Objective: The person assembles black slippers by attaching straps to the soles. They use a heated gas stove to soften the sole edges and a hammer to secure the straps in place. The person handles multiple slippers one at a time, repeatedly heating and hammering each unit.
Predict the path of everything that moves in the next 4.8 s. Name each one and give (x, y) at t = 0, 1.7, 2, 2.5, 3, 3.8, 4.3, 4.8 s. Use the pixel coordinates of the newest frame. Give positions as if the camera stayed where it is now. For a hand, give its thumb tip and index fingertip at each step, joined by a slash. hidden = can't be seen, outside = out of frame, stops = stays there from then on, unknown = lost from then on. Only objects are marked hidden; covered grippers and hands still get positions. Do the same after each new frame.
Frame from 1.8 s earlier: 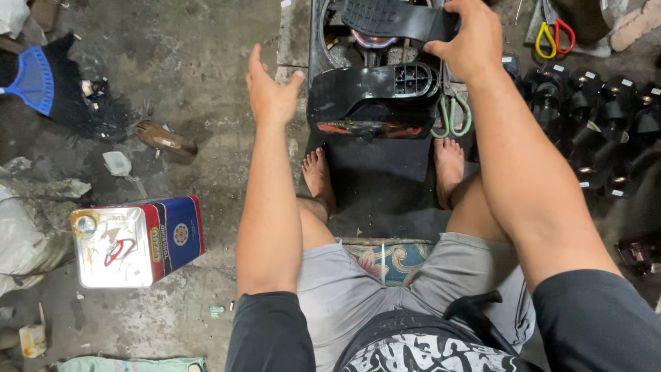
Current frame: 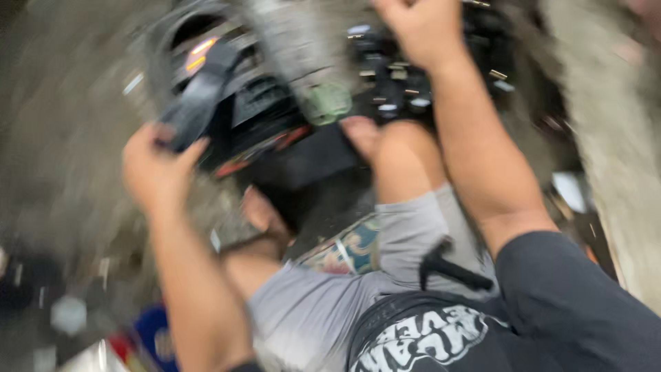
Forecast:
black rubber sole: (200, 98) (420, 171) (420, 171) (420, 171) (420, 171) (420, 171) (420, 171) (415, 163)
black strapped slipper upper with tan underside: hidden (527, 10) (370, 138) (174, 67) (169, 92) (222, 134) (342, 197) (362, 218)
left hand: (205, 147)/(169, 138) (405, 197)/(379, 168) (363, 152)/(333, 114) (289, 175)/(261, 156) (286, 187)/(265, 160) (195, 191)/(135, 174) (289, 182)/(269, 167) (335, 202)/(318, 185)
right hand: (376, 4)/outside (533, 84)/(552, 65) (431, 178)/(433, 149) (226, 62)/(220, 48) (159, 81)/(168, 71) (252, 114)/(251, 101) (411, 204)/(404, 209) (441, 140)/(439, 139)

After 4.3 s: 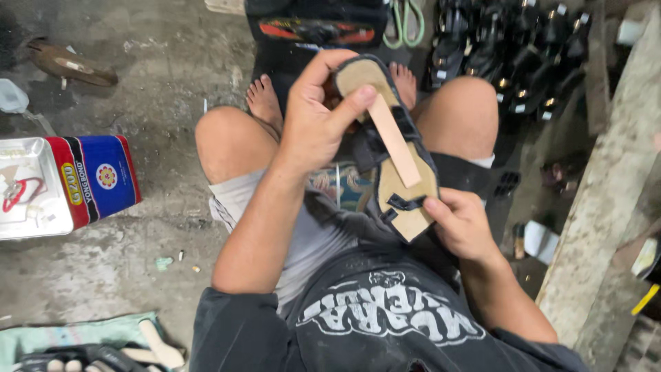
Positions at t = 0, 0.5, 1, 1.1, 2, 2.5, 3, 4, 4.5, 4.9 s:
black rubber sole: (460, 176) (449, 171) (529, 213) (460, 224) (417, 213) (402, 229) (402, 170) (416, 183) (402, 198) (390, 191)
black strapped slipper upper with tan underside: (387, 147) (392, 178) (391, 177) (394, 177) (387, 210) (382, 209) (428, 131) (416, 156) (409, 170) (406, 146)
left hand: (371, 89)/(361, 59) (382, 145)/(378, 118) (377, 145)/(376, 115) (372, 144)/(382, 120) (392, 178)/(398, 129) (397, 193)/(396, 152) (335, 177)/(314, 141) (406, 196)/(402, 172) (415, 194)/(415, 165) (384, 159)/(386, 143)
right hand: (430, 201)/(417, 201) (503, 167)/(501, 165) (489, 200)/(490, 171) (465, 205)/(461, 169) (421, 189)/(420, 160) (411, 204)/(406, 167) (475, 178)/(483, 169) (452, 153)/(458, 143) (439, 184)/(445, 175) (437, 159)/(445, 148)

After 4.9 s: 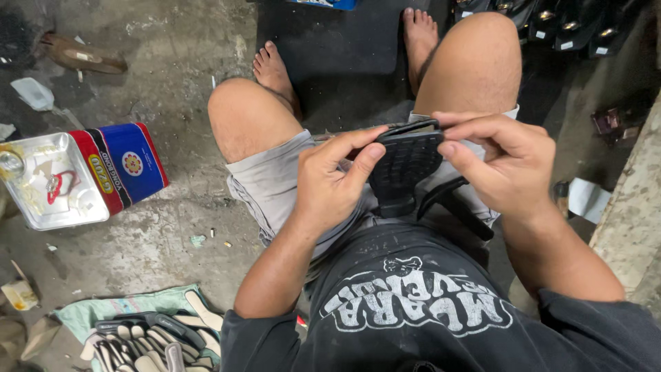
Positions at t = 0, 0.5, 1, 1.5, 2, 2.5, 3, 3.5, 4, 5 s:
black rubber sole: (401, 174) (407, 170) (398, 147) (388, 132) (403, 141) (417, 150) (424, 145) (540, 145) (476, 119) (432, 106)
black strapped slipper upper with tan underside: (405, 129) (405, 130) (394, 178) (422, 148) (423, 155) (422, 162) (410, 157) (534, 215) (448, 198) (437, 126)
left hand: (380, 147)/(382, 128) (395, 130)/(395, 119) (293, 118)/(289, 90) (434, 155)/(434, 123) (440, 154)/(434, 140) (438, 159)/(428, 148) (439, 158)/(430, 144) (505, 216)/(512, 171) (430, 211)/(416, 163) (400, 148)/(386, 124)
right hand: (443, 142)/(453, 128) (431, 125)/(432, 112) (456, 190)/(459, 135) (442, 157)/(457, 124) (447, 158)/(455, 132) (456, 169)/(457, 142) (481, 165)/(475, 139) (526, 245)/(548, 187) (459, 213)/(450, 168) (404, 139)/(400, 118)

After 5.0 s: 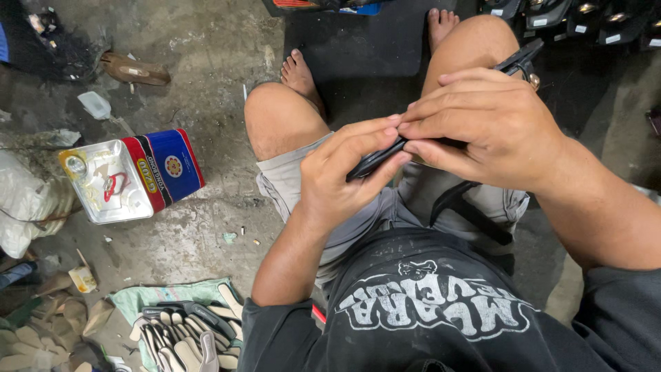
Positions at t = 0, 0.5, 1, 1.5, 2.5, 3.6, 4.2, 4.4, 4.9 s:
black rubber sole: (439, 114) (455, 115) (453, 116) (450, 93) (398, 162) (409, 181) (406, 189) (416, 186) (426, 184)
black strapped slipper upper with tan underside: (444, 134) (461, 159) (461, 161) (452, 122) (393, 152) (395, 167) (391, 197) (401, 186) (411, 194)
black-handled hammer: (472, 213) (472, 213) (472, 213) (472, 213) (472, 213) (472, 213) (470, 205) (546, 216) (487, 241)
left hand: (407, 155)/(390, 132) (422, 174)/(405, 151) (392, 179)/(408, 153) (357, 150)/(372, 112) (376, 144)/(375, 131) (375, 142)/(357, 92) (409, 183)/(392, 108) (415, 221)/(411, 122) (418, 235)/(421, 130)
right hand: (410, 147)/(406, 126) (424, 168)/(430, 152) (417, 183)/(435, 158) (449, 182)/(469, 160) (410, 178)/(401, 165) (432, 201)/(421, 171) (488, 227)/(467, 191) (496, 222)/(507, 193) (449, 241)/(454, 232)

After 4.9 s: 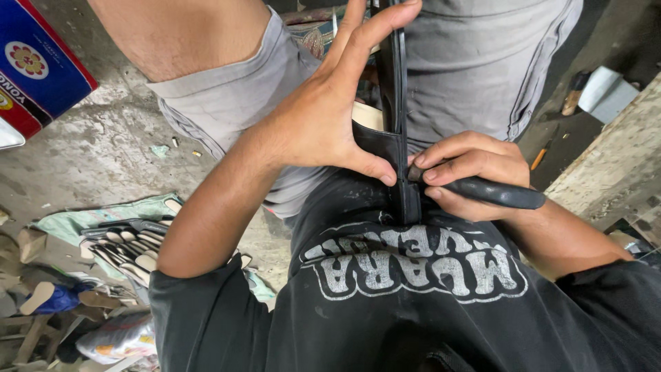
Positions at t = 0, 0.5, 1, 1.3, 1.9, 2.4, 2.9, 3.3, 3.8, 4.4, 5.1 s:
black rubber sole: (400, 114) (398, 115) (394, 114) (401, 114) (399, 115) (393, 131) (406, 149) (409, 168) (389, 118) (383, 179) (370, 160)
black strapped slipper upper with tan underside: (380, 129) (375, 122) (369, 129) (374, 130) (368, 138) (362, 156) (369, 175) (370, 189) (346, 112) (356, 179) (354, 167)
black-handled hammer: (480, 189) (495, 171) (504, 162) (516, 175) (574, 207) hidden hidden hidden hidden (490, 214) (490, 206)
left hand: (389, 183)/(394, 25) (381, 167)/(383, 37) (393, 179)/(366, 26) (391, 183)/(380, 42) (398, 170)/(372, 17) (392, 172)/(381, 61) (398, 164)/(400, 95) (395, 157)/(407, 118) (392, 155)/outside (383, 207)/(397, 146) (391, 210)/(389, 125)
right hand: (425, 185)/(432, 174) (436, 181)/(441, 168) (428, 180)/(428, 163) (438, 186)/(434, 171) (439, 171)/(443, 157) (442, 176)/(447, 158) (456, 177)/(465, 157) (467, 170)/(468, 145) (457, 154)/(460, 122) (419, 199)/(419, 187) (422, 207)/(422, 193)

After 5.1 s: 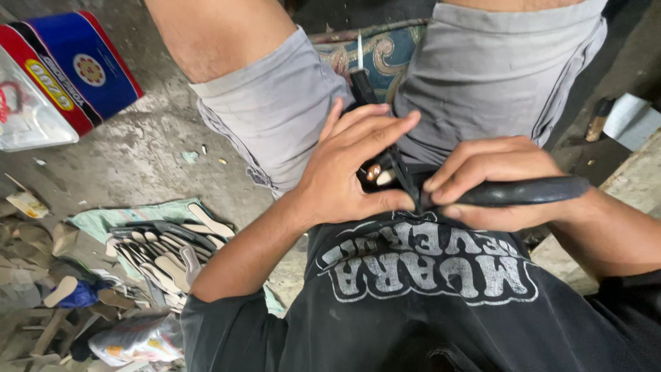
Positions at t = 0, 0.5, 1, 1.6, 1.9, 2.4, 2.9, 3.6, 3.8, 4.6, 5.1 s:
black rubber sole: (393, 158) (407, 147) (412, 149) (394, 116) (419, 112) (417, 111) (421, 117) (412, 115) (411, 114) (416, 135) (417, 139)
black strapped slipper upper with tan underside: (377, 165) (388, 166) (397, 172) (369, 122) (396, 124) (398, 129) (400, 139) (386, 137) (387, 139) (392, 157) (391, 160)
black-handled hammer: (506, 192) (510, 179) (522, 183) (492, 213) (507, 196) (511, 202) (512, 166) (506, 160) (503, 158) (509, 145) (518, 128)
left hand: (412, 208)/(412, 125) (419, 203)/(418, 113) (428, 201)/(440, 124) (401, 153)/(307, 45) (410, 190)/(421, 75) (424, 196)/(425, 82) (425, 195)/(437, 95) (392, 142)/(397, 26) (403, 146)/(397, 41) (398, 142)/(402, 36) (398, 141)/(412, 41)
right hand: (444, 206)/(444, 191) (464, 204)/(457, 192) (464, 217)/(458, 186) (439, 195)/(457, 178) (453, 205)/(456, 190) (453, 203)/(455, 192) (445, 175)/(448, 161) (452, 177)/(452, 163) (447, 176)/(448, 164) (444, 158)/(448, 144) (451, 149)/(452, 134)

